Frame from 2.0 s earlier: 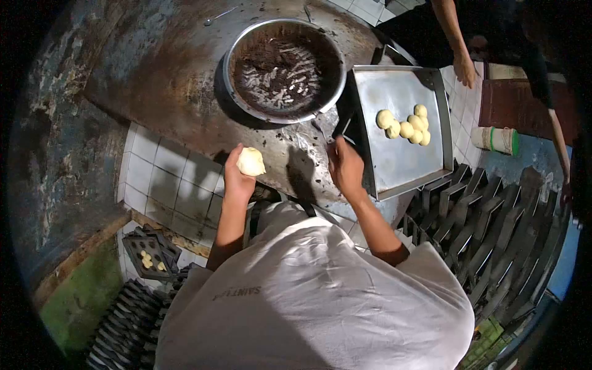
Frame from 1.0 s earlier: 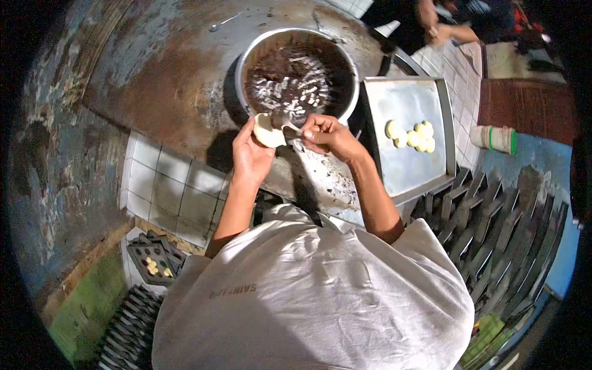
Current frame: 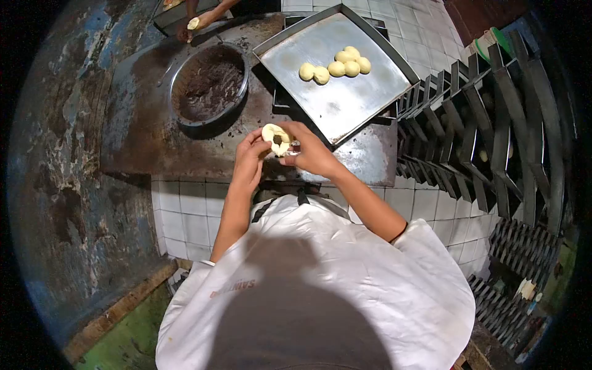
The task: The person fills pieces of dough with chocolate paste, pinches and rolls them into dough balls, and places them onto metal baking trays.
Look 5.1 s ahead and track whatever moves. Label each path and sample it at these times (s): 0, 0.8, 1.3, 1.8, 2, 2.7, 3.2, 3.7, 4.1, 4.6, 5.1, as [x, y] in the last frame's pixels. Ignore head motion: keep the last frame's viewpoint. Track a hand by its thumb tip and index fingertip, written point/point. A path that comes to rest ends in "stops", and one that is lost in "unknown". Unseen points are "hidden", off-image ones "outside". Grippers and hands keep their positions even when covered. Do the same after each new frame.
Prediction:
pale yellow dough ball: [276, 139] [202, 138] [184, 142] [175, 151] [172, 160] [197, 155] [243, 147] [304, 148] [333, 108] stops
pale yellow dough ball: [321, 75] [321, 75] [321, 75] [321, 75] [321, 75] [321, 75] [321, 75] [321, 75] [321, 75] [319, 74] [332, 92]
left hand: [266, 140]/[269, 129] [176, 148]/[181, 131] [160, 138]/[165, 136] [153, 144]/[163, 136] [146, 153]/[156, 154] [173, 156]/[182, 150] [221, 133]/[239, 136] [284, 143]/[289, 133] [217, 181]/[220, 176] [206, 203]/[208, 198] [264, 140]/[269, 136]
right hand: [286, 158]/[278, 125] [199, 138]/[199, 120] [171, 154]/[170, 140] [159, 167]/[154, 153] [160, 162]/[158, 151] [184, 158]/[183, 147] [236, 154]/[237, 143] [304, 149]/[299, 144] [331, 101]/[335, 97] [314, 82]/[320, 67] [339, 86]/[337, 89]

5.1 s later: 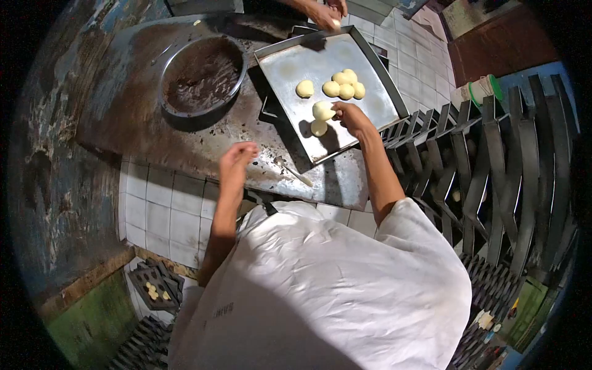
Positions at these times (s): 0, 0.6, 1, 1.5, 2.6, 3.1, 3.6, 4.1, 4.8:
metal spoon: [294, 172] [291, 169] [290, 168] [185, 80] [209, 123] [291, 165] [296, 169] [301, 173] [301, 173]
pale yellow dough ball: [323, 111] [266, 146] [208, 157] [154, 143] [190, 119] [253, 149] [260, 160] [172, 172] [136, 206]
left hand: [250, 148]/[255, 144] [260, 140]/[267, 135] [192, 143]/[202, 141] [133, 135]/[145, 131] [169, 110]/[179, 105] [223, 133]/[248, 132] [253, 173]/[252, 152] [156, 173]/[159, 158] [121, 207]/[125, 199]
right hand: [333, 108]/[329, 110] [274, 134]/[277, 140] [292, 176]/[296, 166] [188, 87]/[190, 81] [204, 128]/[209, 128] [294, 167]/[297, 168] [264, 183]/[259, 148] [175, 201]/[176, 180] [134, 205]/[130, 194]

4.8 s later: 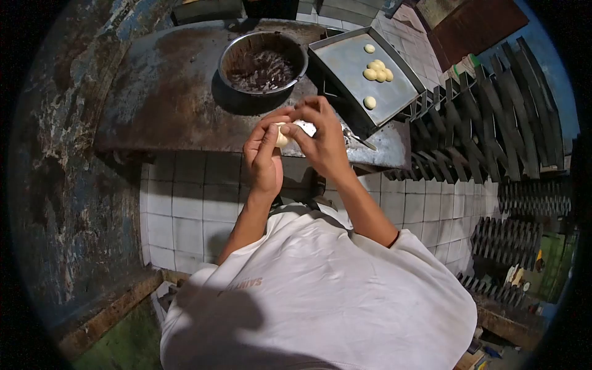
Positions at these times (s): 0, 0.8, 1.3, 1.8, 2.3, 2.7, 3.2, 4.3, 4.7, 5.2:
metal spoon: [360, 141] [360, 141] [360, 141] [360, 141] [360, 141] [360, 141] [360, 141] [360, 141] [347, 129] [250, 65]
pale yellow dough ball: [281, 135] [297, 136] [304, 126] [324, 120] [362, 96] [357, 88] [351, 80] stops
pale yellow dough ball: [381, 76] [381, 76] [381, 76] [381, 76] [381, 76] [381, 76] [377, 74] [328, 118] [267, 117] [221, 116]
left hand: [275, 127]/[283, 118] [292, 125]/[305, 116] [295, 119]/[305, 115] [320, 100]/[329, 108] [339, 100]/[340, 99] [284, 152]/[282, 151] [287, 147]/[288, 146] [325, 99]/[332, 99] [251, 101]/[259, 101] [202, 106]/[208, 103]
right hand: [290, 126]/[292, 111] [304, 135]/[307, 129] [304, 128]/[308, 119] [333, 118]/[333, 105] [367, 98]/[362, 90] [354, 64]/[352, 59] [379, 74]/[380, 66] [351, 118]/[346, 118] [354, 134]/[354, 128] [258, 68]/[255, 68]

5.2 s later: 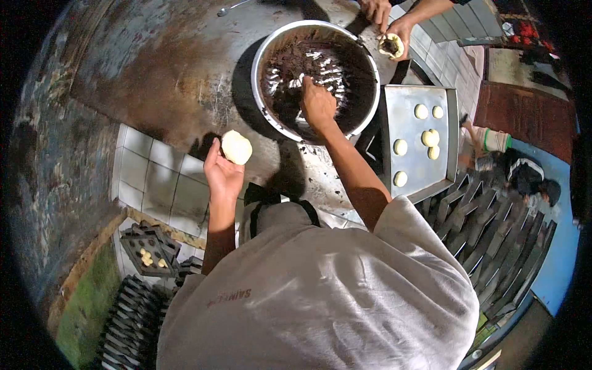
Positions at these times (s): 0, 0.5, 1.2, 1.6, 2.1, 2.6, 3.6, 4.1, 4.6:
metal spoon: [302, 80] [284, 89] [358, 191] [396, 225] [365, 198] [367, 205] stops
pale yellow dough ball: [236, 147] [236, 145] [346, 180] [378, 203] [370, 202] [355, 204] [319, 222] [315, 234] [321, 208]
left hand: [214, 141]/[224, 134] [217, 140]/[224, 134] [351, 185]/[363, 179] [389, 213]/[399, 210] [377, 215]/[390, 212] [368, 237]/[373, 221] [334, 291]/[351, 271] [333, 318]/[357, 304] [324, 267]/[341, 255]
right hand: [310, 89]/[306, 82] [288, 93]/[291, 91] [365, 210]/[368, 208] [408, 244]/[404, 244] [375, 212]/[375, 209] [365, 254]/[380, 224] [334, 284]/[339, 275] [333, 291]/[336, 282] [340, 276]/[349, 272]

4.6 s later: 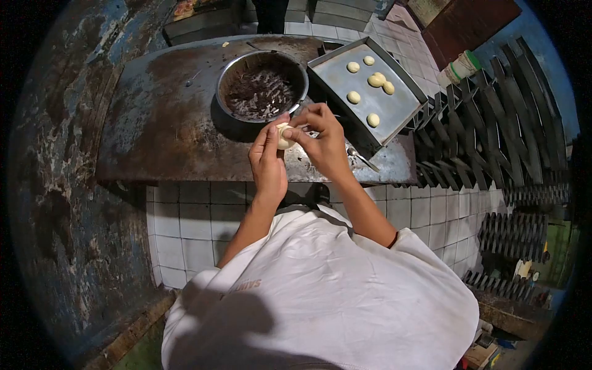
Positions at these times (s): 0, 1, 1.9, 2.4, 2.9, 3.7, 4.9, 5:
metal spoon: [363, 159] [363, 159] [363, 159] [363, 159] [353, 148] [334, 128] [289, 114] [307, 123]
pale yellow dough ball: [285, 136] [351, 147] [379, 118] [390, 106] stops
pale yellow dough ball: [388, 88] [388, 88] [388, 88] [394, 86] [382, 113] [263, 132] [277, 107] [294, 112]
left hand: [271, 127]/[283, 118] [381, 125]/[380, 117] [296, 160]/[295, 158] [349, 111]/[349, 112] [387, 106]/[385, 106] [243, 124]/[254, 120] [260, 100]/[268, 95] [279, 103]/[288, 99]
right hand: [291, 132]/[293, 121] [378, 130]/[364, 129] [389, 88]/[403, 87] [403, 85]/[401, 89] [394, 99]/[390, 107] [345, 136]/[346, 131] [293, 112]/[298, 110] [314, 123]/[320, 122]

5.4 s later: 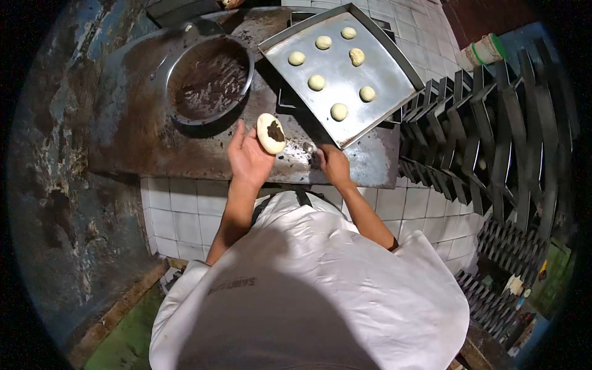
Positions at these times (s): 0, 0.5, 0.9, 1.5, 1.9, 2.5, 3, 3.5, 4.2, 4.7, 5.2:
metal spoon: [314, 149] [318, 153] [321, 156] [326, 161] stops
square metal baking tray: [340, 75] [340, 75] [340, 75] [340, 75] [340, 75] [340, 75] [340, 75] [340, 75] [340, 75] [340, 72] [341, 49]
pale yellow dough ball: [270, 133] [287, 149] [245, 143] [170, 156] [156, 173] [158, 174] [209, 151] [351, 94] [374, 75] [386, 65] [386, 65]
left hand: [238, 122]/[266, 117] [280, 161]/[277, 140] [233, 143]/[226, 130] [166, 148]/[173, 139] [142, 163]/[152, 144] [147, 167]/[157, 158] [201, 132]/[215, 137] [299, 109]/[304, 98] [241, 133]/[242, 132] [264, 120]/[267, 120] [299, 84]/[299, 82]
right hand: [320, 152]/[322, 151] [293, 165]/[289, 133] [259, 157]/[251, 141] [180, 167]/[170, 149] [159, 167]/[162, 160] [159, 174]/[161, 161] [211, 150]/[217, 145] [350, 101]/[349, 91] [382, 63]/[388, 57] [308, 122]/[319, 112] [335, 72]/[347, 74]

